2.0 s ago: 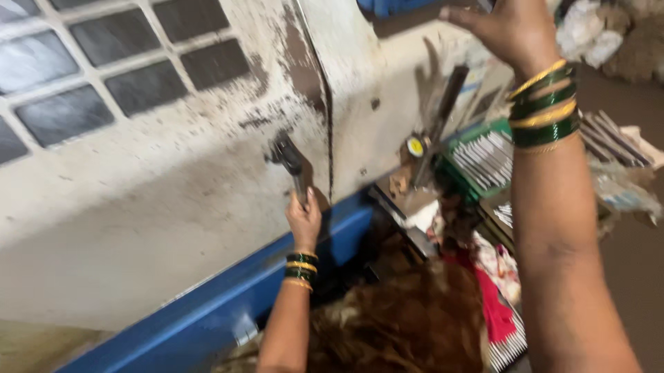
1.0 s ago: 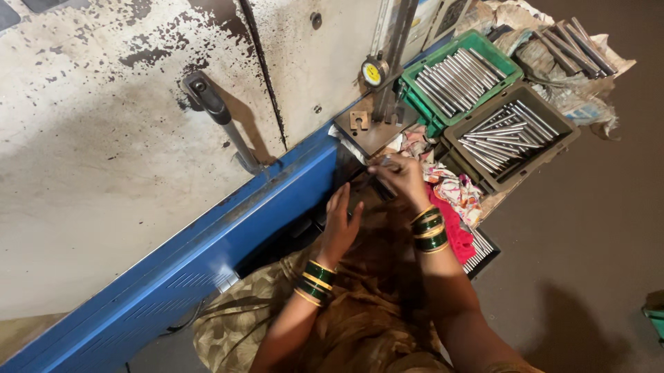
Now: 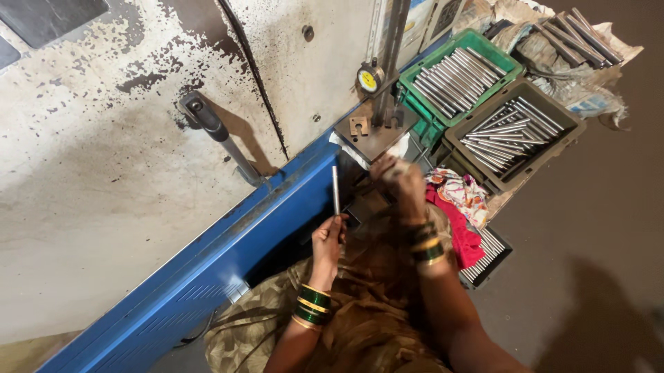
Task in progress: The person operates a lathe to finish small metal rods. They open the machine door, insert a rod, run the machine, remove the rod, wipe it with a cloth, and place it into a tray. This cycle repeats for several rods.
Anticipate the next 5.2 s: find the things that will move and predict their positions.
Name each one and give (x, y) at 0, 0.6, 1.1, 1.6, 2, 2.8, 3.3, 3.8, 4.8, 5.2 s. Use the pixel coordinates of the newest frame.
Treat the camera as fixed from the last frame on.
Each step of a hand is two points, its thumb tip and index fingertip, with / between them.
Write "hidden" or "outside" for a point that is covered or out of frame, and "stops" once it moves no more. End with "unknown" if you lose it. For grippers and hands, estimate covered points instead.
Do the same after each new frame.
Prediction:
small shiny metal rod: (336, 194) (362, 218) (356, 207) (357, 187) (323, 228) (291, 246) (291, 252) (313, 235) (381, 138) (379, 132)
stained beige wiping cloth: (392, 176) (341, 215) (384, 182) (326, 217) (337, 260) (324, 266) (369, 224) (410, 169) (429, 165) (429, 165)
left hand: (339, 218)/(349, 218) (363, 236)/(363, 229) (346, 239)/(354, 234) (351, 253)/(353, 237) (321, 235)/(324, 226) (269, 235)/(285, 238) (265, 235)/(281, 241) (296, 222)/(309, 225) (386, 139)/(381, 132) (381, 132)/(375, 129)
right hand: (394, 168)/(397, 163) (379, 188)/(360, 195) (419, 163)/(391, 159) (355, 204)/(343, 204) (334, 242)/(328, 238) (326, 268)/(322, 249) (382, 218)/(374, 218) (404, 163)/(414, 145) (378, 143)/(379, 145) (378, 139)/(378, 147)

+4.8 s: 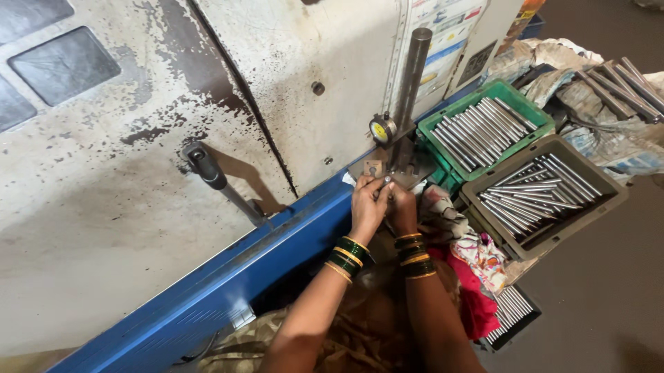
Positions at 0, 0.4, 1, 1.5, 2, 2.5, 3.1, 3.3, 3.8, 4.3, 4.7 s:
small shiny metal rod: (386, 183) (385, 177) (386, 171) (386, 168) (385, 165) (385, 164) (380, 181) (372, 202) (354, 231) (354, 234) (353, 237)
left hand: (390, 186)/(386, 179) (386, 178)/(381, 175) (385, 170)/(384, 165) (385, 162)/(384, 158) (384, 158)/(382, 153) (384, 157)/(381, 152) (379, 182)/(381, 177) (369, 201)/(369, 194) (359, 234)/(355, 219) (351, 241)/(354, 220) (351, 239)/(354, 222)
right hand: (383, 188)/(385, 190) (385, 183)/(385, 190) (387, 180)/(388, 177) (385, 170)/(387, 169) (385, 166)/(388, 167) (384, 167)/(387, 168) (378, 187)/(381, 182) (368, 203)/(367, 195) (346, 230)/(343, 219) stops

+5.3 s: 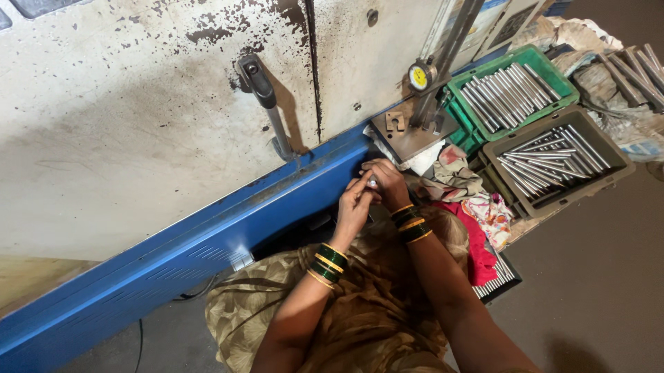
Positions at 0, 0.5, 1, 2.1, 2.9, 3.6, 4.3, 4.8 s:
small shiny metal rod: (371, 185) (370, 186) (364, 180) (366, 173) (446, 137) (453, 138) (366, 183) (340, 217)
dark square metal gauge: (435, 122) (435, 122) (435, 122) (435, 122) (435, 122) (436, 138) (343, 198) (331, 208)
left hand: (370, 191)/(373, 171) (368, 191)/(372, 172) (366, 191)/(371, 185) (368, 193)/(360, 167) (371, 197)/(376, 188) (372, 200)/(378, 192) (341, 200)/(342, 192) (323, 214)/(326, 202)
right hand: (367, 178)/(365, 168) (367, 179)/(365, 168) (366, 182)/(367, 172) (368, 181)/(369, 171) (434, 132)/(442, 137) (443, 139)/(452, 139) (349, 196)/(351, 189) (349, 224)/(347, 207)

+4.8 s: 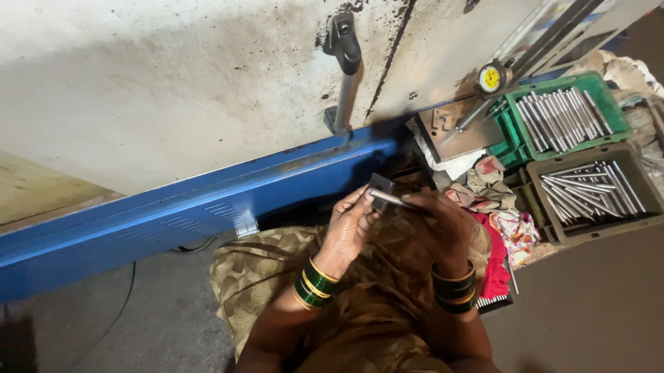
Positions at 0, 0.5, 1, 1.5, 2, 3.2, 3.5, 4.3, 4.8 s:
small shiny metal rod: (396, 201) (392, 201) (395, 195) (378, 198) (376, 206) (495, 155) (497, 153) (461, 158) (411, 174)
dark square metal gauge: (379, 192) (375, 202) (367, 212) (349, 199) (354, 202) (477, 151) (487, 143) (478, 143) (478, 143)
brownish slotted metal gauge: (443, 121) (443, 121) (443, 121) (443, 121) (443, 121) (443, 121) (445, 123) (418, 151) (379, 180)
left hand: (368, 195)/(373, 185) (382, 201)/(388, 192) (378, 199)/(391, 187) (354, 192)/(364, 179) (354, 193)/(365, 180) (435, 151)/(437, 142) (445, 131)/(452, 120) (423, 155)/(416, 144) (371, 174)/(376, 174)
right hand: (403, 211)/(409, 193) (410, 220)/(410, 201) (408, 203)/(411, 197) (394, 208)/(394, 198) (394, 212)/(385, 209) (482, 151)/(475, 162) (484, 153)/(486, 158) (456, 163)/(459, 161) (415, 185)/(414, 171)

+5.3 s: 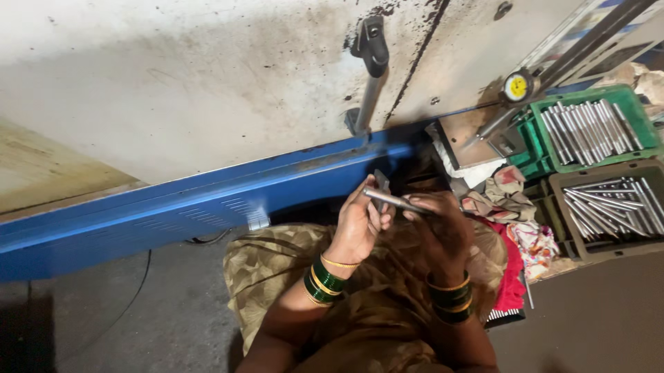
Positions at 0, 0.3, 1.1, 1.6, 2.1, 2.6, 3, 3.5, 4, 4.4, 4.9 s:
small shiny metal rod: (395, 201) (372, 212) (363, 217) (369, 217) (375, 215) (384, 213) (395, 216) (430, 203) (502, 174) (512, 156) (480, 169)
brownish slotted metal gauge: (381, 189) (375, 197) (374, 201) (379, 206) (379, 206) (393, 206) (404, 208) (407, 205) (490, 176) (497, 149) (503, 141)
left hand: (370, 182)/(381, 189) (360, 184)/(373, 195) (359, 191)/(374, 194) (365, 194)/(378, 199) (365, 191)/(377, 196) (375, 200)/(381, 195) (385, 200)/(392, 200) (393, 197)/(399, 203) (419, 205)/(422, 194) (429, 212)/(435, 206) (427, 201)/(435, 193)
right hand: (408, 213)/(415, 201) (387, 225)/(398, 211) (376, 231)/(390, 218) (397, 218)/(399, 208) (375, 237)/(391, 210) (376, 229)/(398, 214) (389, 231)/(407, 213) (419, 205)/(421, 207) (492, 169)/(482, 176) (500, 155)/(491, 166) (471, 172)/(467, 179)

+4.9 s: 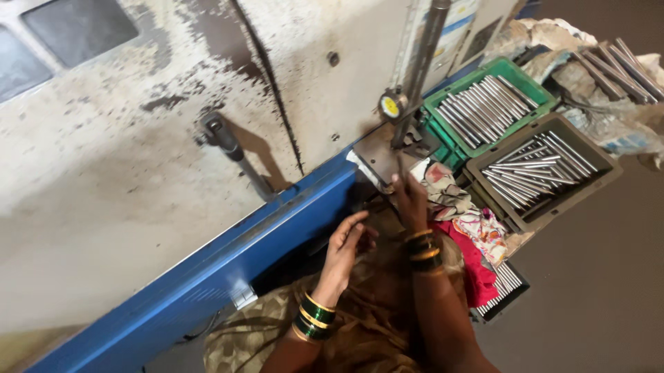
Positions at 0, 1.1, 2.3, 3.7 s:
small shiny metal rod: (402, 171) (344, 267) (339, 260) (482, 128)
left hand: (361, 225)/(367, 212) (342, 279)/(344, 252) (323, 231)/(336, 236) (401, 217)/(416, 215)
right hand: (395, 177)/(396, 184) (320, 248)/(314, 229) (324, 267)/(326, 253) (483, 132)/(486, 121)

